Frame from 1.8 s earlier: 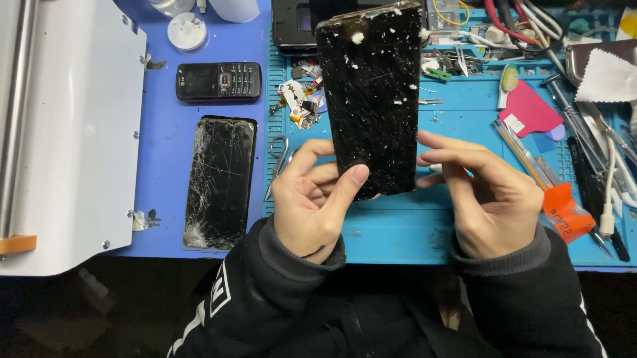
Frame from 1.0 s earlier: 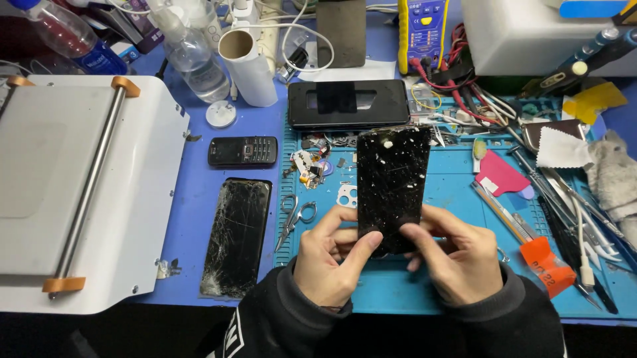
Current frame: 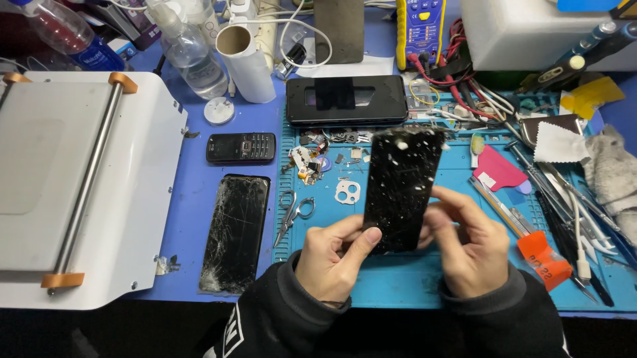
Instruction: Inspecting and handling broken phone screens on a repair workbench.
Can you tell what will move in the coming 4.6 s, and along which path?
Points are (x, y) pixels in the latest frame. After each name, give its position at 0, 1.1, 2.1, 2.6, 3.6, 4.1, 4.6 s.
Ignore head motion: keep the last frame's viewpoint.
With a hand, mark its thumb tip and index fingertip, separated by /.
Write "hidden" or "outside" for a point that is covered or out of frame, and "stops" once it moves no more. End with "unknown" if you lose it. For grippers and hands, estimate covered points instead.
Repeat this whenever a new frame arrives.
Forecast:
black phone screen panel with white glue specks: (401, 192) (399, 193) (384, 184) (404, 183) (422, 180) (417, 184) (414, 186)
left hand: (377, 235)/(385, 233) (384, 245)/(388, 226) (371, 233)/(372, 210) (356, 221)/(368, 198) (371, 231)/(377, 221) (380, 239)/(380, 237) (389, 244)/(382, 232)
right hand: (429, 215)/(427, 188) (406, 226)/(413, 193) (441, 209)/(429, 199) (418, 220)/(418, 217) (434, 218)/(442, 219) (429, 222)/(437, 226) (427, 226)/(437, 225)

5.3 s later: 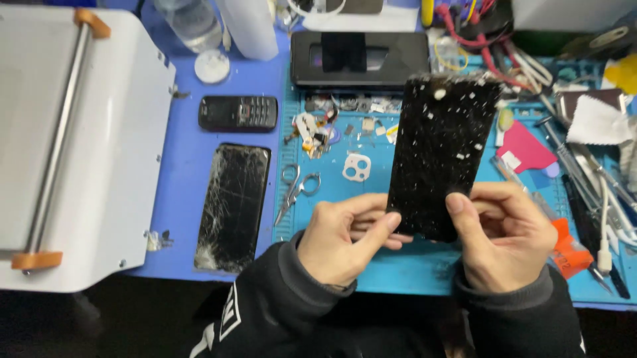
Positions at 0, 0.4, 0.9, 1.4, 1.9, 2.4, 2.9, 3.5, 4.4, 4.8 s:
black phone screen panel with white glue specks: (439, 159) (415, 170) (408, 172) (414, 170) (423, 167) (430, 163) (437, 158) (423, 170) (411, 184) (415, 189)
left hand: (397, 218)/(405, 205) (408, 223)/(406, 198) (403, 230)/(407, 202) (407, 237)/(405, 207) (394, 221)/(405, 203) (396, 218)/(402, 197) (398, 219)/(408, 190) (391, 201)/(388, 214) (384, 192)/(383, 207) (393, 207)/(399, 216)
right hand: (456, 198)/(469, 193) (439, 208)/(450, 197) (443, 205)/(452, 197) (444, 206)/(456, 195) (455, 198)/(466, 189) (455, 199)/(468, 190) (458, 195)/(470, 187) (428, 208)/(439, 185) (440, 190)/(432, 187) (445, 184)/(448, 163)

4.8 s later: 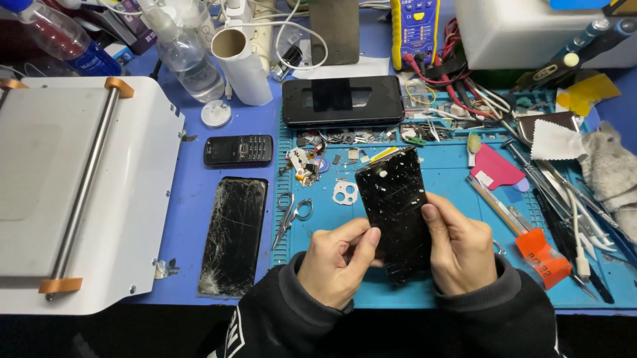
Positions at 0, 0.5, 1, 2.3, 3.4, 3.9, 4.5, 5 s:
black phone screen panel with white glue specks: (397, 216) (396, 213) (391, 210) (399, 220) (391, 221) (393, 222) (393, 225) (393, 233)
left hand: (377, 233)/(384, 241) (376, 231)/(381, 239) (371, 228)/(375, 237) (374, 230)/(375, 219) (364, 221)/(368, 217) (364, 222)/(369, 217) (366, 223)/(371, 215) (367, 226)/(372, 215)
right hand: (424, 210)/(424, 191) (427, 213)/(422, 189) (416, 219)/(419, 184) (424, 220)/(422, 214) (403, 230)/(414, 206) (413, 219)/(410, 209) (417, 212)/(419, 208) (424, 214)/(419, 206)

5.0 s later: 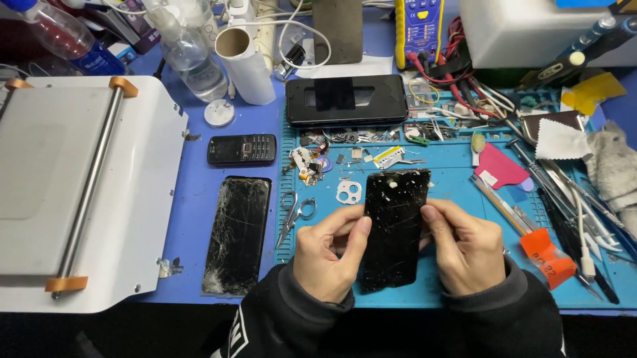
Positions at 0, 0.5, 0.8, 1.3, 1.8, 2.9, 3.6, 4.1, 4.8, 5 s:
black phone screen panel with white glue specks: (393, 231) (388, 225) (389, 222) (390, 230) (396, 231) (425, 213) (414, 229) (397, 234) stops
left hand: (367, 224)/(372, 212) (370, 222)/(371, 205) (385, 223)/(371, 209) (378, 219)/(374, 209) (374, 219)/(373, 208) (362, 210)/(374, 187) (370, 217)/(381, 188) (371, 219)/(377, 211) (363, 211)/(373, 209) (375, 219)/(374, 223)
right hand: (424, 212)/(419, 204) (418, 210)/(417, 203) (416, 212)/(411, 209) (421, 211)/(419, 208) (428, 211)/(426, 210) (457, 199)/(451, 198) (446, 209)/(443, 208) (429, 217)/(428, 214) (435, 213)/(435, 210) (426, 220)/(426, 212)

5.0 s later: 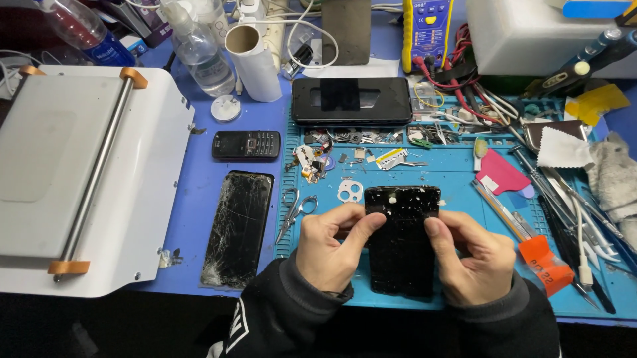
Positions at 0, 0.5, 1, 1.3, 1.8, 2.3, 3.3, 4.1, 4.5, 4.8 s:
black phone screen panel with white glue specks: (402, 241) (411, 239) (408, 237) (412, 238) (426, 228) (408, 222) (415, 221) (412, 225) (413, 241) (417, 245)
left hand: (380, 221)/(377, 225) (379, 220)/(375, 217) (376, 217)/(375, 210) (380, 224)/(378, 226) (361, 215)/(379, 197) (385, 221)/(387, 203) (387, 231)/(394, 207) (386, 229)/(393, 203) (388, 228)/(395, 217) (391, 236)/(397, 220)
right hand: (430, 224)/(430, 216) (437, 218)/(436, 213) (440, 216)/(438, 212) (438, 216)/(437, 211) (458, 211)/(457, 210) (445, 210)/(439, 212) (422, 212)/(426, 187) (423, 211)/(426, 186) (408, 222)/(415, 199) (394, 219)/(406, 201)

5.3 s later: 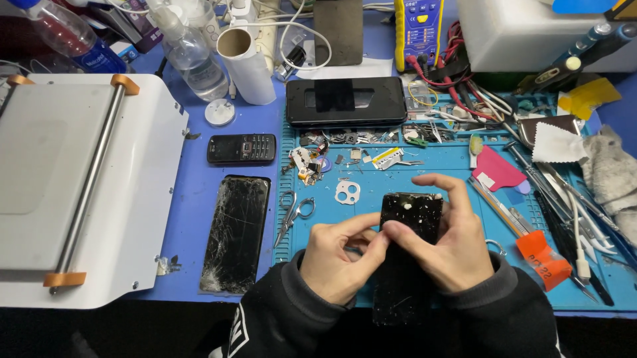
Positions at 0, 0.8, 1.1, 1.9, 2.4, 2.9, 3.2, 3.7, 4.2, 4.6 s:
black phone screen panel with white glue specks: (407, 259) (395, 254) (399, 254) (389, 246) (392, 255) (392, 248) (392, 242) (396, 243) (391, 242) (397, 259)
left hand: (386, 238)/(392, 216) (377, 229)/(381, 208) (380, 231)/(384, 210) (371, 224)/(371, 204) (375, 230)/(378, 209) (372, 226)/(371, 207) (370, 223)/(368, 204) (374, 226)/(369, 207) (372, 223)/(372, 205) (381, 235)/(386, 213)
right hand: (405, 217)/(410, 186) (418, 206)/(409, 181) (411, 211)/(412, 183) (438, 202)/(422, 181) (422, 203)/(410, 183) (422, 205)/(413, 179) (418, 211)/(417, 195) (413, 211)/(417, 194) (417, 207)/(415, 190) (409, 212)/(409, 193)

